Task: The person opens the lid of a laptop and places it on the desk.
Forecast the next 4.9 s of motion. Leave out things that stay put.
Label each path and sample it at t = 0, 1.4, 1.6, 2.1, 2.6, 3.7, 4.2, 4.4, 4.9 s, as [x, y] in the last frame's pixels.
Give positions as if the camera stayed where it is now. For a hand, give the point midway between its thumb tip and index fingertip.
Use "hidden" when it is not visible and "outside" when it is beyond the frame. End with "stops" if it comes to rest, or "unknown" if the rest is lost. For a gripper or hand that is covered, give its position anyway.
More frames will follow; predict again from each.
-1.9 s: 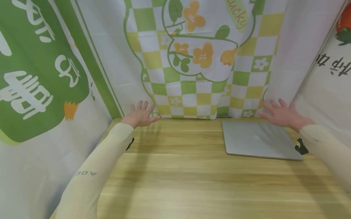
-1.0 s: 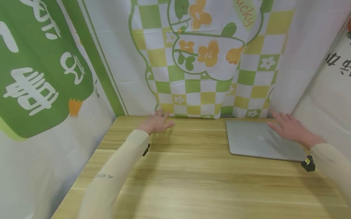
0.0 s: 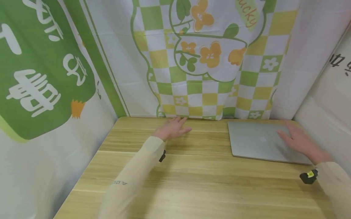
left hand: [184, 122] [207, 126] [211, 126] [217, 127] [224, 132] [225, 135] [226, 138] [226, 140] [226, 142]
right hand: [274, 124] [292, 136] [292, 137] [291, 139] [294, 141] [294, 146] stops

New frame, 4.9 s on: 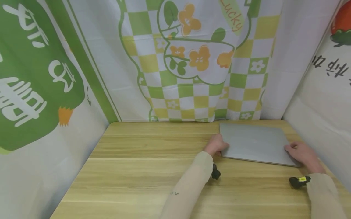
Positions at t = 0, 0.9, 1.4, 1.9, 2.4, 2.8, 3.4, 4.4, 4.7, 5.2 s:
silver laptop: [256, 144] [254, 145] [253, 145] [251, 145] [249, 146] [248, 147] [245, 147] [240, 148] [237, 149] [234, 150]
left hand: [218, 144] [217, 145] [216, 146] [215, 146] [213, 147] [211, 149] [209, 149] [202, 150] [200, 151] [196, 150]
right hand: [282, 145] [280, 147] [279, 148] [276, 149] [274, 150] [273, 151] [270, 151] [264, 153] [262, 153] [259, 154]

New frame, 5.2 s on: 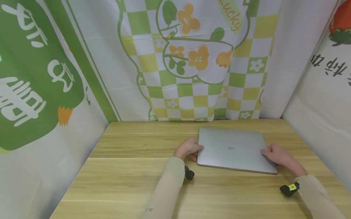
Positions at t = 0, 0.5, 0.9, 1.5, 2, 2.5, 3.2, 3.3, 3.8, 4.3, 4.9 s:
silver laptop: [233, 149] [230, 150] [227, 151] [220, 151] [215, 151] [211, 154] [204, 158] [203, 158] [202, 160] stops
left hand: [195, 149] [191, 150] [188, 151] [182, 152] [176, 152] [173, 155] [165, 160] [165, 161] [162, 164] [162, 164] [161, 157]
right hand: [259, 153] [255, 153] [252, 153] [245, 154] [240, 153] [236, 154] [230, 158] [230, 158] [228, 160] [228, 162] [220, 160]

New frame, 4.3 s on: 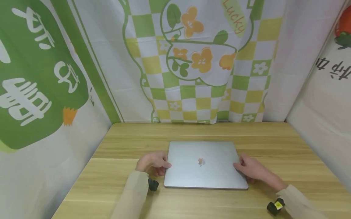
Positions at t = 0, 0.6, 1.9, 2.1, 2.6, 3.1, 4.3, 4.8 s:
left hand: [164, 166] [163, 159] [167, 164] [168, 165] [165, 168] [163, 171] unknown
right hand: [230, 165] [222, 163] [197, 176] [194, 178] stops

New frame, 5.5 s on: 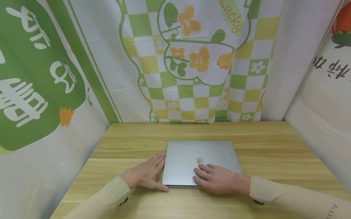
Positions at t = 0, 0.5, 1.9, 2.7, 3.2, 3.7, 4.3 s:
right hand: [192, 180] [192, 177] [194, 166] [194, 160] [194, 158] [195, 153] [194, 142]

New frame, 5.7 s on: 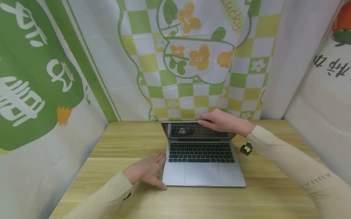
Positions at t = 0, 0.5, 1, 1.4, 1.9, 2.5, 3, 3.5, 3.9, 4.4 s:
silver laptop: [202, 153] [202, 151] [202, 149] [202, 147] [202, 146] [202, 146] [201, 146] stops
right hand: [196, 125] [194, 119] [198, 115] [199, 112] [198, 111] [198, 108] [199, 105] [204, 104] [208, 102] [211, 101]

